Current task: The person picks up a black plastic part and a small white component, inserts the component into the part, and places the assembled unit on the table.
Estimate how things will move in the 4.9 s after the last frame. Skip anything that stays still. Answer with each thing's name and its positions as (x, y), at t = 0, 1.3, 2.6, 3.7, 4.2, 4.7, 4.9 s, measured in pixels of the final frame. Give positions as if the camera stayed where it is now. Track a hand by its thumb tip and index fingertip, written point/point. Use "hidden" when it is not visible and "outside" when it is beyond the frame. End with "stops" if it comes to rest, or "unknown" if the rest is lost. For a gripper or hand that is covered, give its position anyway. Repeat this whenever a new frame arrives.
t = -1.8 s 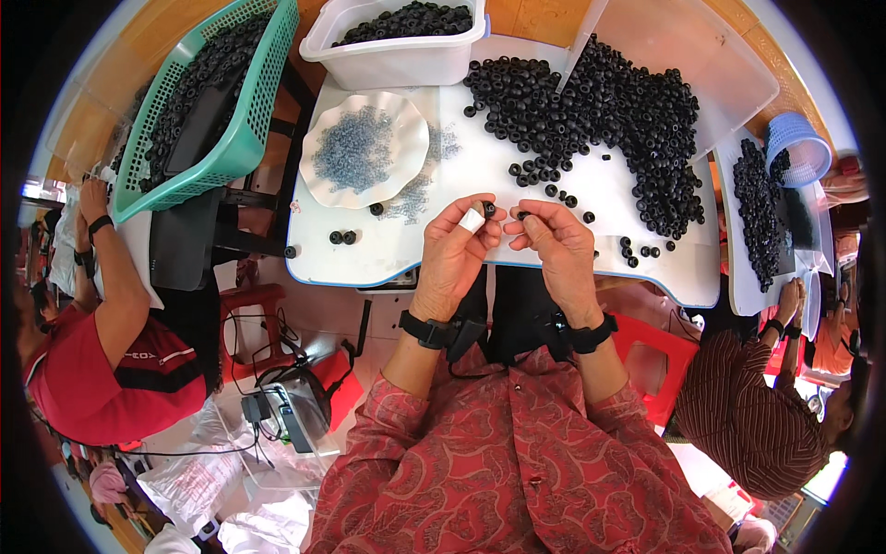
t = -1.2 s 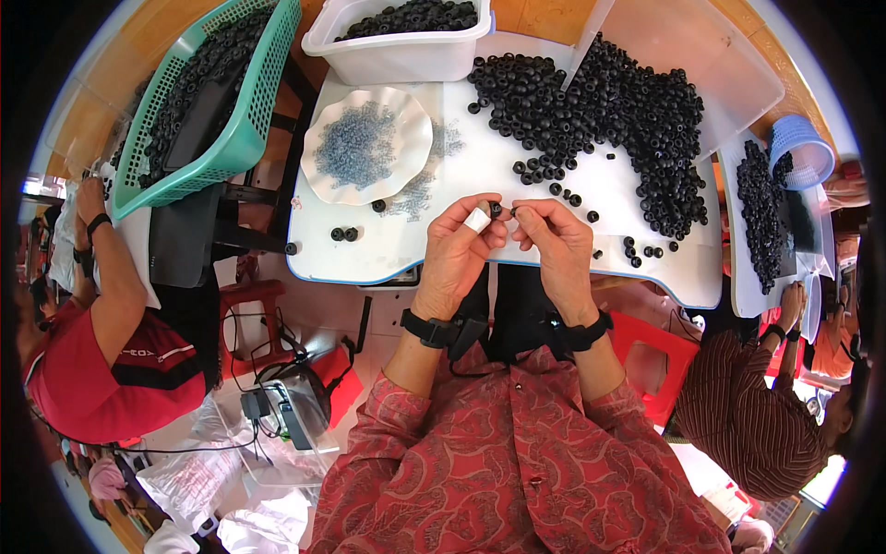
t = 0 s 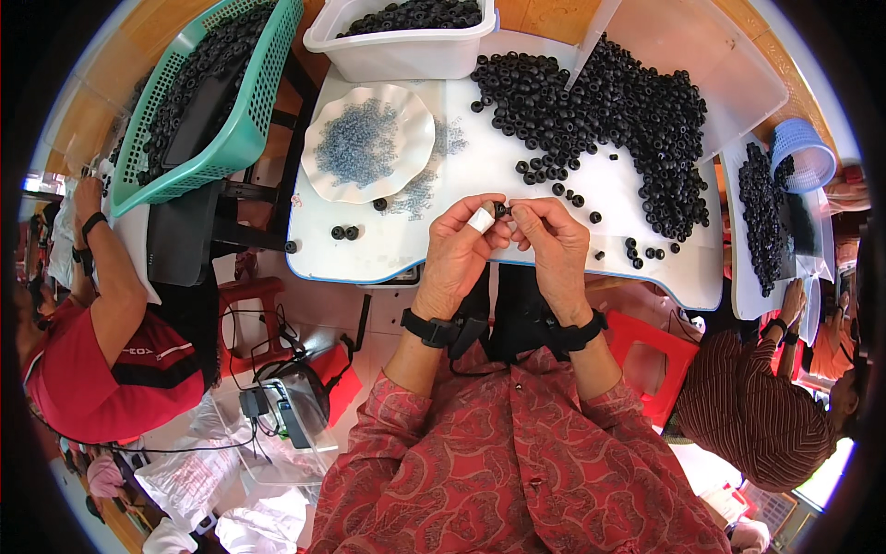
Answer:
left hand: (488, 212)/(501, 197) (492, 212)/(503, 198) (489, 209)/(502, 198) (492, 211)/(503, 199) (496, 218)/(504, 206) (471, 231)/(478, 219) (467, 230)/(475, 217)
right hand: (521, 210)/(513, 206) (520, 207)/(514, 209) (516, 215)/(514, 207) (513, 217)/(514, 209) (517, 227)/(518, 219) (486, 237)/(486, 231) (485, 235)/(482, 231)

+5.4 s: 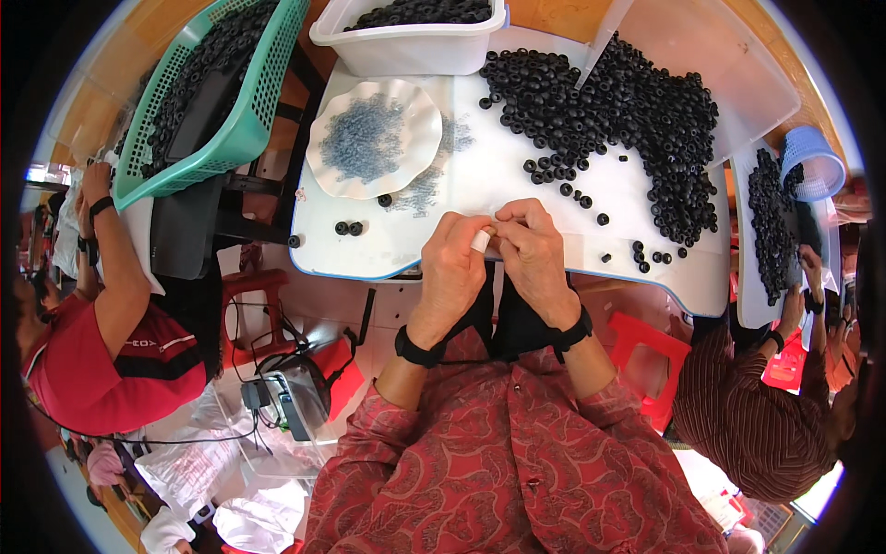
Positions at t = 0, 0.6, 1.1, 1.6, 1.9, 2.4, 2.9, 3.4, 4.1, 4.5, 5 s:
right hand: (500, 234)/(494, 227) (498, 242)/(500, 243) (499, 243)/(498, 239) (502, 246)/(500, 240) (502, 246)/(502, 242) (505, 247)/(502, 241) (537, 234)/(537, 226) (521, 241)/(520, 233) (496, 246)/(498, 238) (494, 241)/(499, 232) (494, 238)/(496, 229)

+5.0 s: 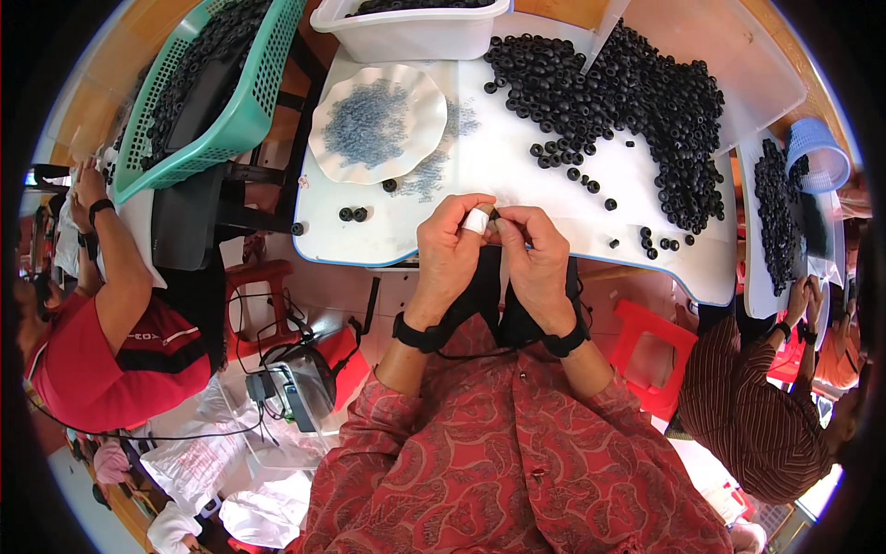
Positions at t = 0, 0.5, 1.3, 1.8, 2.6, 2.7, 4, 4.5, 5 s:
left hand: (484, 210)/(490, 199) (479, 206)/(489, 197) (474, 211)/(486, 198) (476, 212)/(488, 199) (477, 210)/(490, 201) (477, 210)/(490, 201) (484, 226)/(491, 212) (491, 230)/(502, 216) (489, 239)/(503, 220)

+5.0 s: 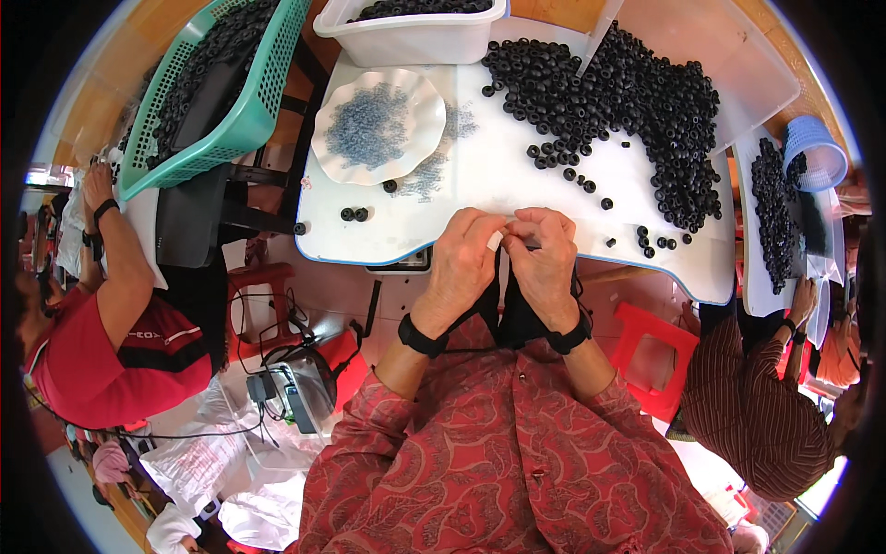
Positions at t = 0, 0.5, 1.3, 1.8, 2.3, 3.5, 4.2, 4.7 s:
left hand: (487, 238)/(500, 219) (490, 243)/(503, 223) (496, 260)/(496, 249) (505, 258)/(502, 248) (500, 263)/(498, 251) (493, 246)/(502, 228) (475, 246)/(480, 231) (411, 297)/(403, 269)
right hand: (513, 234)/(518, 216) (518, 237)/(519, 218) (472, 240)/(458, 237) (484, 235)/(466, 234) (484, 239)/(465, 238) (511, 211)/(489, 207) (470, 230)/(459, 221) (457, 238)/(449, 241)

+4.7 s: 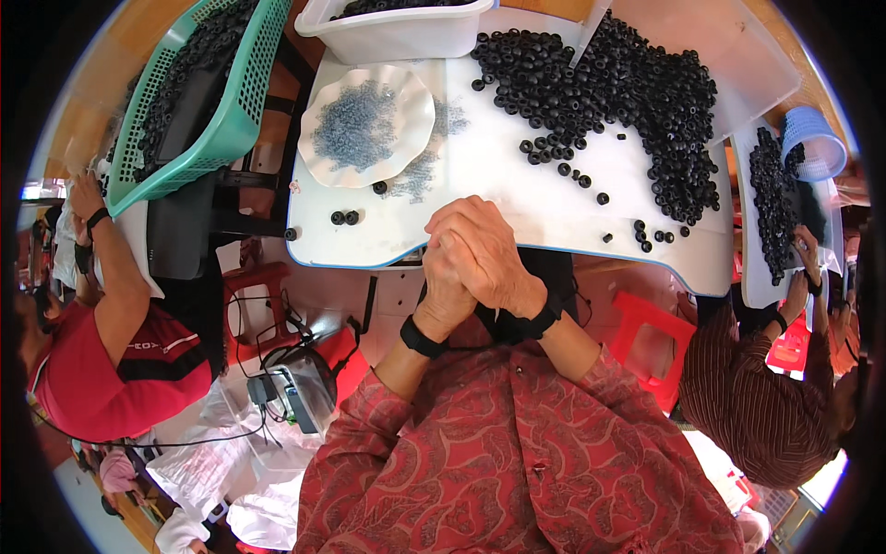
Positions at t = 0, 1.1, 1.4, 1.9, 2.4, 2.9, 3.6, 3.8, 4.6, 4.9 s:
black plastic wheel: hidden (494, 229) (502, 235) (513, 244) (513, 245) (513, 246) (430, 238) (411, 236) (342, 233) (342, 233)
left hand: (407, 296)/(398, 268) (482, 229)/(493, 211) (486, 239)/(501, 215) (506, 260)/(514, 219) (494, 245)/(501, 239) (482, 237)/(504, 246) (473, 249)/(477, 230) (423, 244)/(414, 220) (466, 266)/(464, 255) (486, 273)/(486, 264)
right hand: (452, 239)/(444, 242) (504, 238)/(505, 222) (517, 239)/(514, 226) (528, 243)/(524, 235) (513, 254)/(507, 234) (530, 245)/(513, 234) (496, 260)/(494, 249) (497, 265)/(492, 254) (499, 269)/(494, 261) (502, 273)/(497, 264)

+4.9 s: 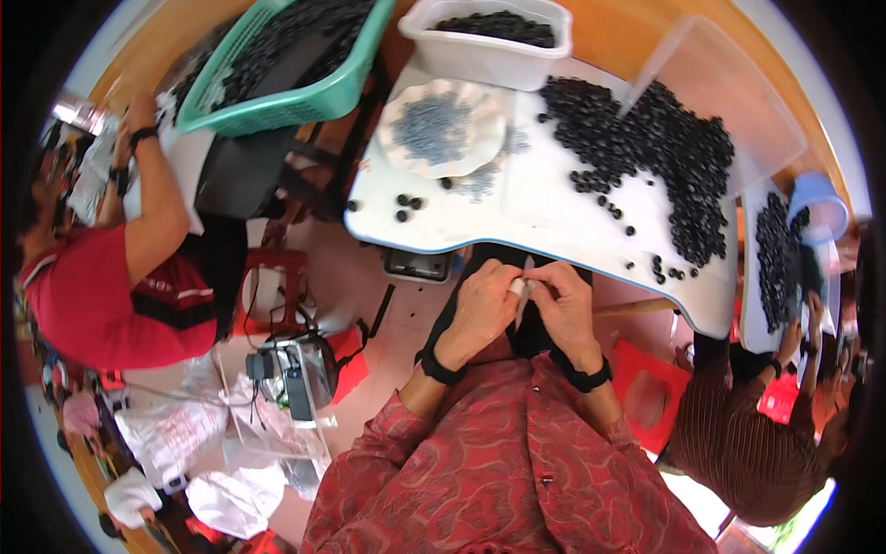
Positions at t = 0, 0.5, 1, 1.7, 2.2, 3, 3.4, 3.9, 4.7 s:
black plastic wheel: (630, 230) (630, 230) (626, 231) (592, 246) (565, 237) (518, 222) stops
left hand: (518, 282)/(519, 274) (522, 289)/(525, 280) (529, 289)/(531, 280) (550, 268)/(557, 254) (543, 253)/(552, 243) (509, 224)/(519, 214) stops
right hand: (532, 283)/(530, 274) (586, 267)/(586, 258) (623, 241)/(631, 232) (588, 256)/(594, 242) (553, 262)/(561, 250) (533, 185)/(521, 158) (544, 182)/(541, 171) (540, 189)/(541, 178) (540, 186)/(542, 185)

